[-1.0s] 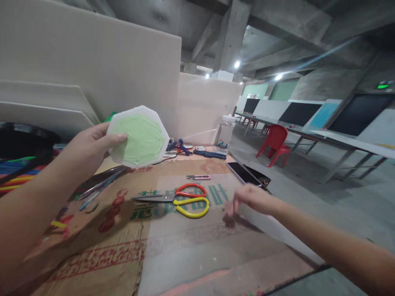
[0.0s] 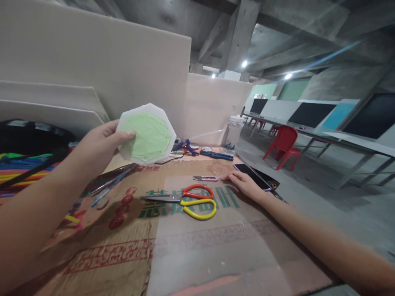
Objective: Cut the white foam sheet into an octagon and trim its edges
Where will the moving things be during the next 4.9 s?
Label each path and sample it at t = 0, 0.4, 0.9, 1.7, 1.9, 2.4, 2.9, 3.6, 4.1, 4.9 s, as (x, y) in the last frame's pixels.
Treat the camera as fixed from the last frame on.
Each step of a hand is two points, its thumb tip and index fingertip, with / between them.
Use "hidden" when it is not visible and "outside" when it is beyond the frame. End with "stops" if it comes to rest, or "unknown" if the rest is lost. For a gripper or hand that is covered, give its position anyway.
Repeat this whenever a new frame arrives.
white foam octagon with green center: (146, 135) (150, 138) (150, 137) (155, 144) (155, 144) (167, 144) (165, 143) (149, 132) (155, 138) (156, 138)
scissors with red and yellow handles: (183, 201) (183, 201) (183, 201) (183, 201) (183, 201) (183, 201) (182, 200) (200, 166) (202, 169) (202, 171)
left hand: (137, 134)/(139, 130) (140, 136)/(142, 130) (141, 136)/(144, 128) (145, 139)/(149, 131) (146, 139)/(150, 132) (159, 149)/(158, 153) (153, 143)/(154, 142) (138, 133)/(141, 128) (147, 138)/(147, 131) (150, 138)/(149, 132)
right hand: (226, 176)/(221, 179) (237, 182)/(235, 195) (235, 178)/(232, 194) (230, 197)/(234, 211) (203, 190)/(206, 193) (187, 148)/(187, 152) (197, 209)/(182, 195) (190, 171)/(190, 165) (195, 172)/(192, 171) (192, 172)/(191, 171)

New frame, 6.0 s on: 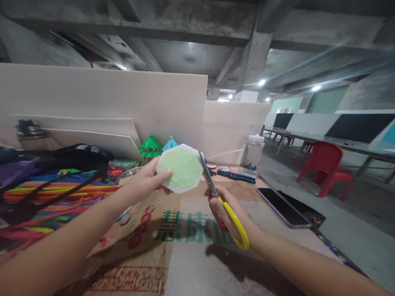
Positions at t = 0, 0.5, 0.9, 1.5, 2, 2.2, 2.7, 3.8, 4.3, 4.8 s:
white foam octagon with green center: (180, 169) (181, 170) (184, 174) (183, 175) (165, 154) (168, 156) (172, 160) (192, 194) (182, 191) (184, 186)
scissors with red and yellow handles: (218, 197) (218, 198) (219, 197) (219, 198) (206, 214) (195, 231) (206, 202) (210, 204) (208, 204) (204, 207)
left hand: (175, 170)/(175, 162) (175, 170)/(176, 162) (179, 176)/(180, 166) (178, 175)/(180, 166) (160, 158)/(161, 153) (163, 160)/(164, 154) (166, 162)/(169, 156) (186, 194)/(182, 198) (187, 200)/(186, 192) (186, 196)/(184, 202)
right hand: (209, 197)/(206, 197) (207, 198)/(207, 199) (210, 196)/(207, 198) (206, 200)/(208, 198) (201, 227)/(200, 215) (201, 240)/(190, 223) (203, 230)/(196, 216) (220, 210)/(216, 208) (231, 194)/(227, 192) (225, 199)/(219, 195)

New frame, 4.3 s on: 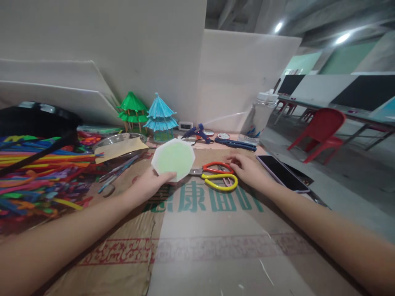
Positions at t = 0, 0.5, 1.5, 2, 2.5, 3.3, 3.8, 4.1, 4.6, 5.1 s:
white foam octagon with green center: (173, 160) (176, 155) (171, 152) (181, 159) (193, 168) (189, 166) (180, 159) (182, 162) (183, 166) (184, 166)
scissors with red and yellow handles: (204, 173) (200, 177) (235, 158) (234, 151) stops
small pink thread snips: (225, 179) (225, 179) (225, 179) (225, 179) (223, 171) (219, 159) (216, 160) (211, 161) (209, 164) (208, 165)
left hand: (179, 171)/(179, 161) (178, 166)/(177, 172) (174, 164)/(173, 174) (180, 172)/(177, 176) (180, 169)/(183, 171) (179, 167)/(181, 167) (173, 161)/(174, 159) (176, 164)/(176, 163) (172, 162)/(175, 161) (176, 164)/(175, 165)
right hand: (231, 163)/(225, 161) (224, 169)/(218, 164) (245, 163)/(236, 153) (226, 164)/(228, 162) (220, 172)/(218, 172) (212, 162)/(211, 166) (218, 161)/(205, 164) (212, 165)/(206, 167) (209, 166)/(206, 172) (207, 168)/(205, 173)

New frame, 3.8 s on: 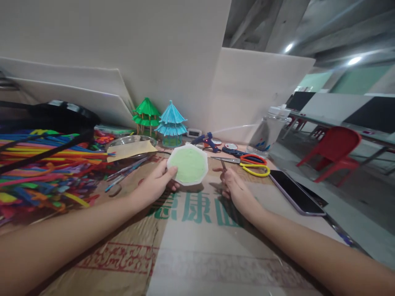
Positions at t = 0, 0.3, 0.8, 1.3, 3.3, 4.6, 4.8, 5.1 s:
white foam octagon with green center: (188, 165) (190, 169) (190, 172) (191, 173) (195, 182) (195, 185) stops
small pink thread snips: (225, 170) (219, 170) (216, 173) stops
left hand: (181, 167)/(181, 165) (184, 170)/(183, 170) (180, 168)/(183, 167) (184, 170)/(182, 171) (186, 178)/(184, 182) (186, 178)/(184, 182) (186, 179)/(184, 183) (186, 177)/(187, 179)
right hand: (226, 170)/(212, 173) (220, 174)/(213, 176) (217, 175)/(213, 181) (215, 177)/(212, 182) (217, 176)/(217, 185) (216, 176)/(220, 190) stops

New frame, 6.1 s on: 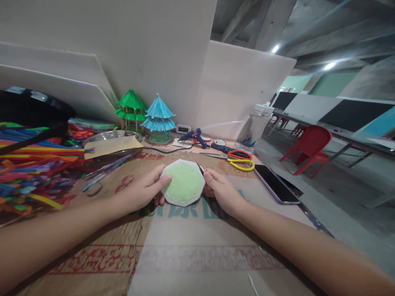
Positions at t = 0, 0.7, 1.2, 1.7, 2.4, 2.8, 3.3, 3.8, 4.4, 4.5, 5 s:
white foam octagon with green center: (183, 183) (180, 177) (176, 169) (176, 171) (178, 175) (179, 176) (180, 180) (180, 180) (178, 170) stops
small pink thread snips: (203, 172) (205, 172) (203, 171) (201, 171) (201, 172) (202, 172) (202, 172) (202, 171) (204, 171) (203, 171) (196, 187)
left hand: (175, 176)/(172, 181) (178, 182)/(178, 177) (173, 169)/(172, 158) (174, 171)/(174, 158) (174, 175)/(175, 162) (176, 177)/(178, 164) (176, 180)/(178, 166) (178, 181)/(178, 168) (174, 174)/(172, 167) stops
right hand: (202, 172)/(207, 183) (196, 176)/(201, 182) (205, 169)/(199, 179) (203, 171)/(198, 181) (202, 172)/(205, 185) (203, 172)/(205, 185) (203, 172)/(205, 184) (202, 172)/(205, 183) (200, 174)/(197, 176) (199, 176)/(195, 173) (195, 187)/(177, 176)

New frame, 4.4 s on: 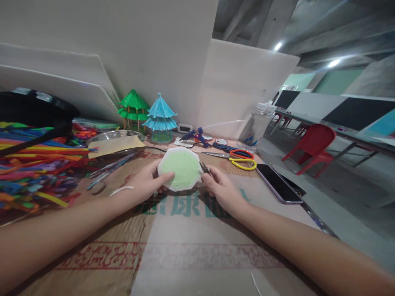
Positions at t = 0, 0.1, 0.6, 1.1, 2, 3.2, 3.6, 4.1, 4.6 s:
white foam octagon with green center: (180, 169) (180, 168) (182, 169) (179, 164) (175, 163) (178, 169) stops
small pink thread snips: (206, 170) (205, 170) (198, 186) (163, 212) (217, 154) (204, 170) stops
left hand: (176, 173)/(174, 166) (175, 172)/(173, 166) (177, 173)/(176, 167) (171, 170)/(172, 165) (173, 166)/(169, 164) stops
right hand: (202, 173)/(199, 175) (201, 175)/(197, 172) (197, 185)/(179, 175) (171, 201)/(156, 211) (216, 155)/(209, 164) (205, 169)/(200, 180) stops

